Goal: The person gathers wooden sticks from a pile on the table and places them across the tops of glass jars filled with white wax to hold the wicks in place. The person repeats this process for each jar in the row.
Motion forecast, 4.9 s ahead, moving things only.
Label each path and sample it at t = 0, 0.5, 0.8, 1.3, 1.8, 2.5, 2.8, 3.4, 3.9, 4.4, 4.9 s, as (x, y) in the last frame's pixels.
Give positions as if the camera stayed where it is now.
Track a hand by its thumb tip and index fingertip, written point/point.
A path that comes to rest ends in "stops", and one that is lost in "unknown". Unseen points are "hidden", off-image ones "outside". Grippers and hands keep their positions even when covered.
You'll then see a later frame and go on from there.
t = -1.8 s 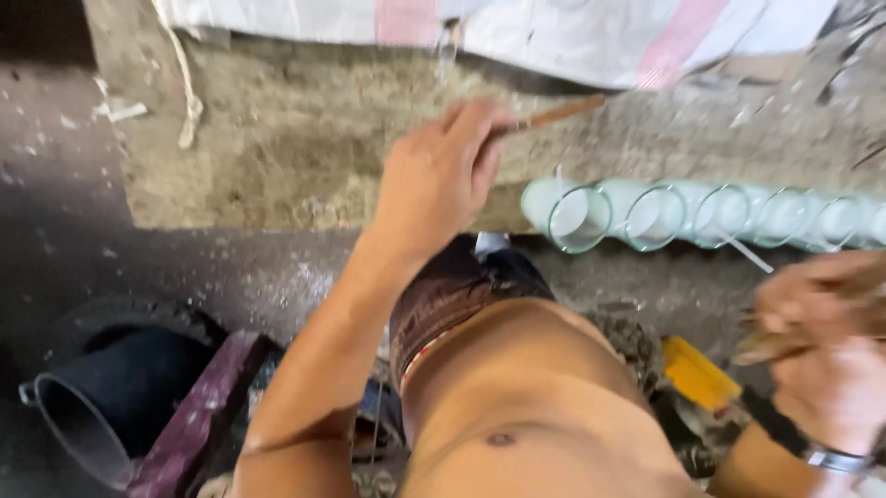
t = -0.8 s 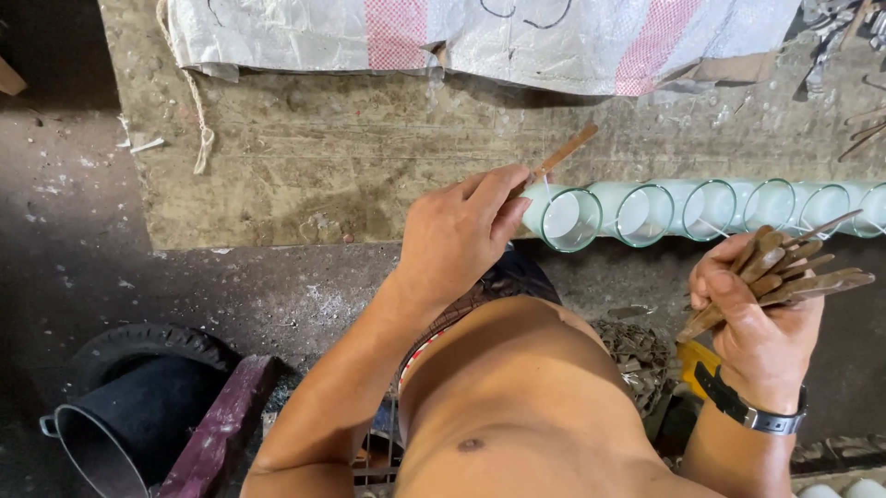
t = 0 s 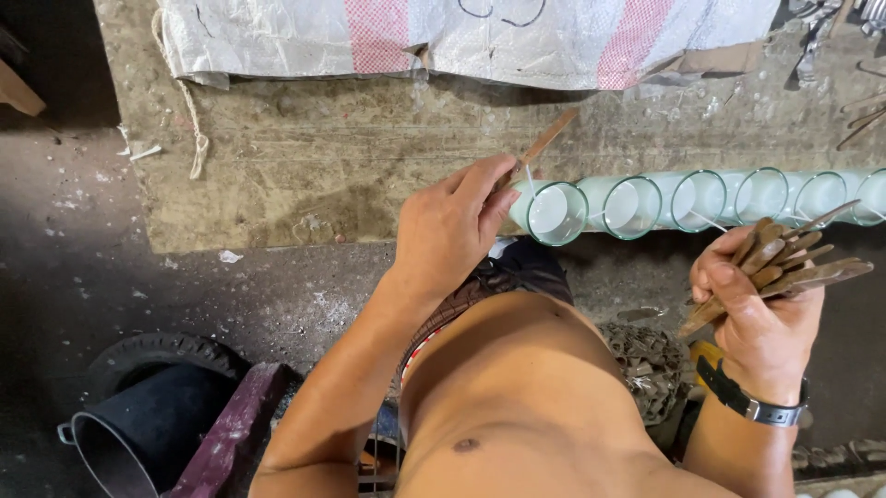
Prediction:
flat wooden stick: (533, 151) (524, 157) (523, 162) (521, 160) (525, 172) (559, 208) (560, 205) (572, 212) (569, 216) (565, 210) (565, 210)
bundle of wooden sticks: (768, 268) (746, 258) (652, 246) (583, 207) (583, 206) (867, 267) outside outside outside (828, 226) (837, 229)
left hand: (511, 191)/(508, 166) (506, 199)/(505, 176) (501, 203)/(504, 184) (500, 201)/(497, 180) (504, 210)/(501, 184) (561, 253)/(554, 233) (580, 260)/(577, 232) (604, 264)/(601, 242) (594, 268)/(588, 246) (729, 282)/(721, 276) (882, 243)/(860, 236)
right hand: (716, 258)/(722, 249) (683, 261)/(692, 247) (610, 252)/(606, 237) (541, 216)/(544, 215) (542, 208)/(550, 202) (825, 259)/(825, 247) (847, 255)/(840, 243) (881, 246)/(843, 212) (870, 237)/(831, 204) (815, 225)/(768, 189) (808, 231)/(789, 202)

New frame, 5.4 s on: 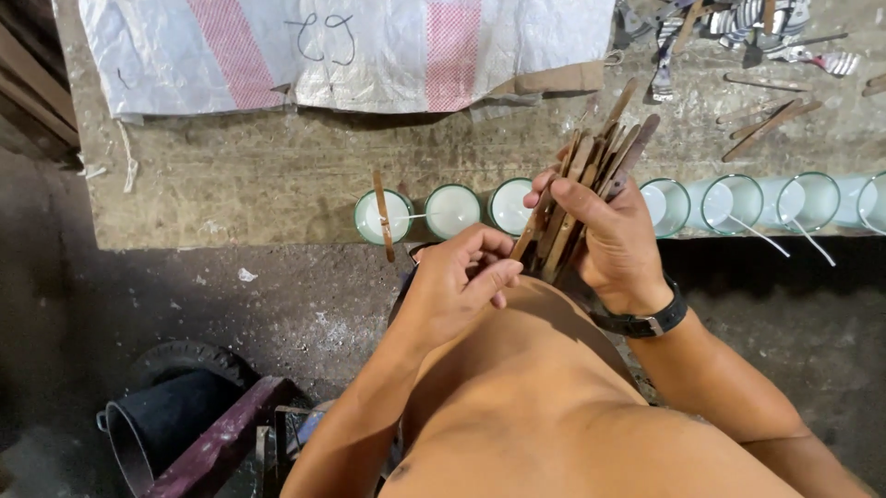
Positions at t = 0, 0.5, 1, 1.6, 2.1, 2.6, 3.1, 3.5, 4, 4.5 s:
flat wooden stick: (533, 224) (440, 213) (391, 213) (391, 213) (400, 212) (412, 213) (406, 216) (407, 220) (411, 217) (410, 212)
bundle of wooden sticks: (581, 191) (547, 194) (528, 195) (532, 198) (537, 200) (474, 218) (465, 221) stops
left hand: (517, 264)/(514, 255) (409, 255)/(403, 235) (388, 256)/(377, 240) (394, 258)/(382, 241) (409, 259)/(397, 242) (411, 264)/(403, 241) (401, 262)/(394, 238) (400, 263)/(397, 241) (408, 262)/(401, 237) (409, 255)/(403, 229)
right hand: (551, 182)/(560, 162) (509, 202)/(517, 178) (494, 199)/(495, 197) (498, 197)/(499, 194) (503, 200)/(507, 185) (437, 224)/(426, 206) (432, 225)/(428, 205) (425, 226)/(433, 205) (434, 219)/(434, 209) (426, 220)/(429, 208)

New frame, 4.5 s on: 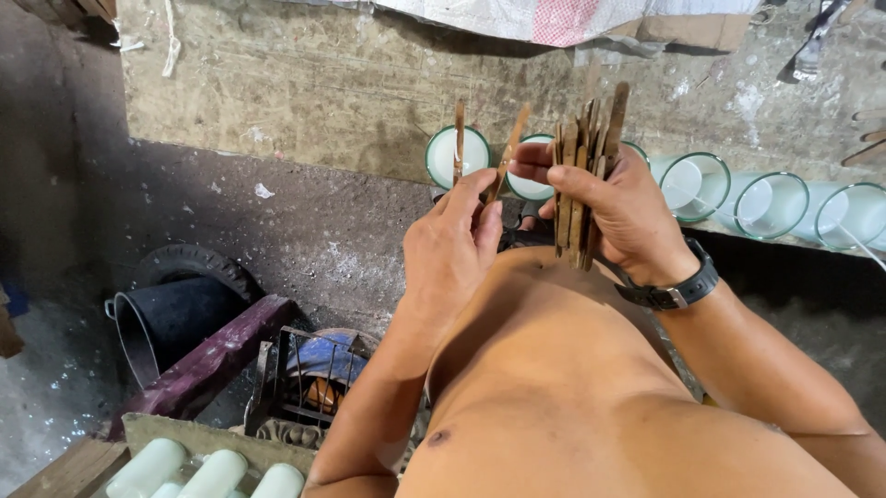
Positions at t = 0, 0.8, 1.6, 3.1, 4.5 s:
flat wooden stick: (507, 155) (510, 147) (514, 146) (553, 163) (586, 183)
bundle of wooden sticks: (584, 173) (551, 139) (546, 145) (771, 188) (834, 281)
left hand: (495, 204)/(493, 173) (495, 203)/(498, 162) (491, 195)/(503, 158) (545, 209)/(546, 178) (725, 313)/(727, 300)
right hand: (537, 168)/(535, 155) (531, 165)/(544, 139) (524, 160)/(547, 145) (734, 173)/(745, 155) (797, 263)/(797, 262)

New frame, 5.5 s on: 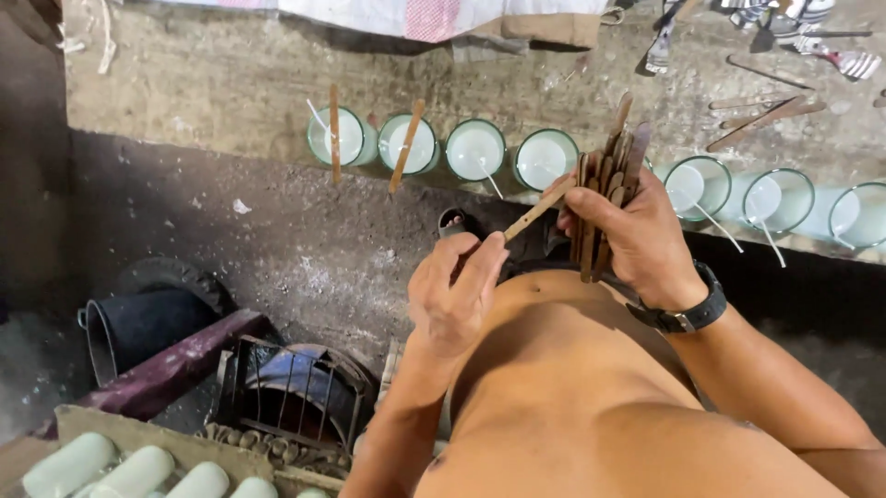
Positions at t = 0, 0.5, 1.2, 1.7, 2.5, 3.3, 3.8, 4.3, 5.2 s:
flat wooden stick: (540, 209) (516, 206) (508, 195) (506, 195) (501, 184) (475, 156) (482, 149) stops
bundle of wooden sticks: (606, 198) (626, 198) (643, 197) (651, 192) (632, 204) (581, 207) (818, 216) outside outside
left hand: (499, 250)/(497, 238) (484, 237)/(475, 235) (479, 226)/(470, 227) (476, 224)/(468, 223) (472, 210)/(463, 202) (449, 192)/(452, 184) (469, 185)/(465, 181) (489, 195)/(464, 175) (850, 182)/(835, 185)
right hand: (566, 189)/(574, 181) (582, 198)/(584, 189) (602, 193)/(601, 196) (608, 189)/(608, 188) (590, 205)/(594, 195) (551, 211)/(549, 200) (780, 219)/(768, 194) unknown

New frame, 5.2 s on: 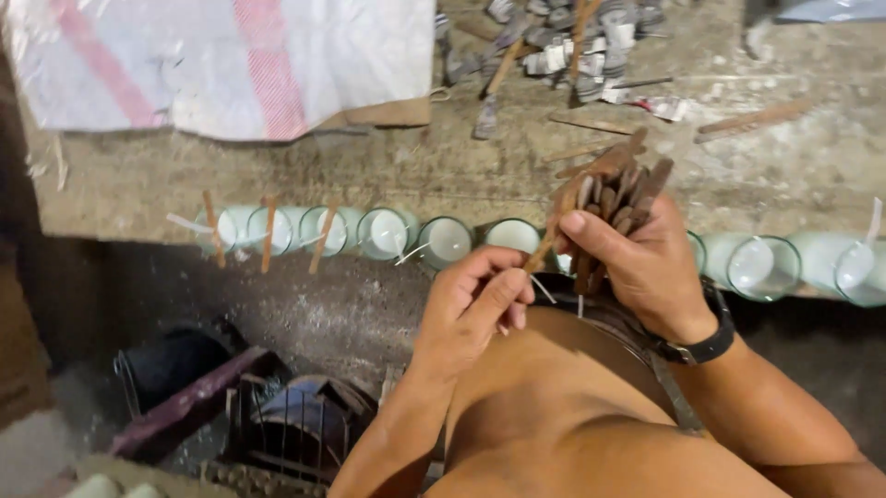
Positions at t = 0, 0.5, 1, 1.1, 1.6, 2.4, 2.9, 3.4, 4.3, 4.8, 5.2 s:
flat wooden stick: (547, 242) (403, 267) (416, 248) (416, 249) (408, 246) (372, 215) (386, 231) stops
flat wooden stick: hidden hidden hidden hidden hidden hidden hidden (476, 262) (374, 276) (385, 265) (390, 261)
bundle of wooden sticks: (612, 208) (539, 217) (525, 219) (529, 219) (531, 218) (523, 221) (520, 226) (512, 232) (457, 253) (439, 256) (445, 250)
left hand: (521, 275)/(531, 271) (375, 310)/(368, 304) (385, 290)/(378, 284) (386, 288)/(378, 283) (381, 285)/(371, 280) (353, 258)/(356, 253) (367, 278)/(357, 268) (438, 311)/(437, 293) (365, 304)/(361, 294) (377, 301)/(368, 291) (382, 299)/(373, 289)
right hand: (562, 210)/(566, 237) (502, 231)/(506, 230) (488, 233)/(491, 234) (491, 231)/(495, 233) (493, 229)/(498, 234) (481, 231)/(488, 239) (488, 216)/(493, 204) (471, 221)/(482, 222) (431, 268)/(428, 270) (415, 275)/(413, 268) (420, 269)/(420, 261)

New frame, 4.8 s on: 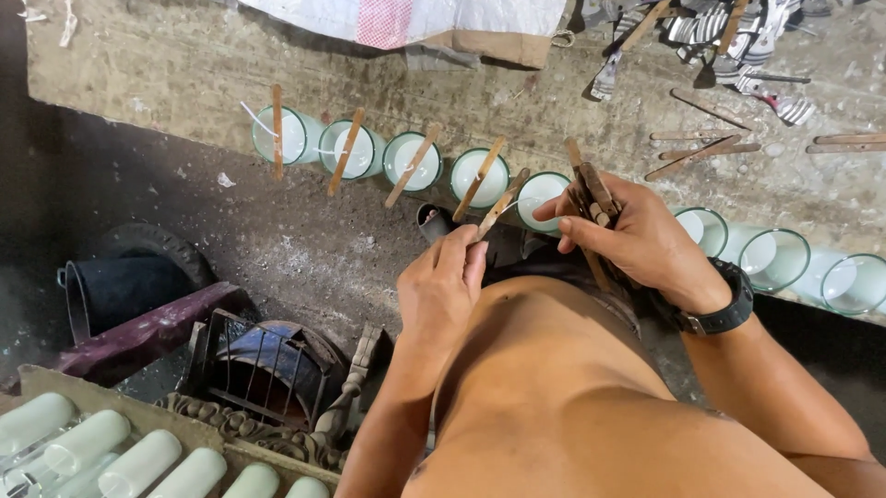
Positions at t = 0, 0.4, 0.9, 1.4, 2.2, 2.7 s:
flat wooden stick: (498, 208) (504, 205) (510, 210) (558, 196) (566, 203) (566, 203)
flat wooden stick: hidden hidden hidden hidden (678, 236) (669, 263)
bundle of wooden sticks: (592, 205) (598, 200) (619, 196) (714, 179) (767, 180) (758, 228)
left hand: (481, 244)/(472, 233) (485, 244)/(478, 231) (510, 237)/(500, 221) (538, 235)/(533, 225) (660, 270)/(631, 245) (645, 286)/(636, 275)
right hand: (558, 221)/(552, 213) (563, 216)/(560, 208) (581, 209)/(577, 202) (662, 174)/(665, 183) (707, 175)/(704, 189) (702, 234)/(717, 243)

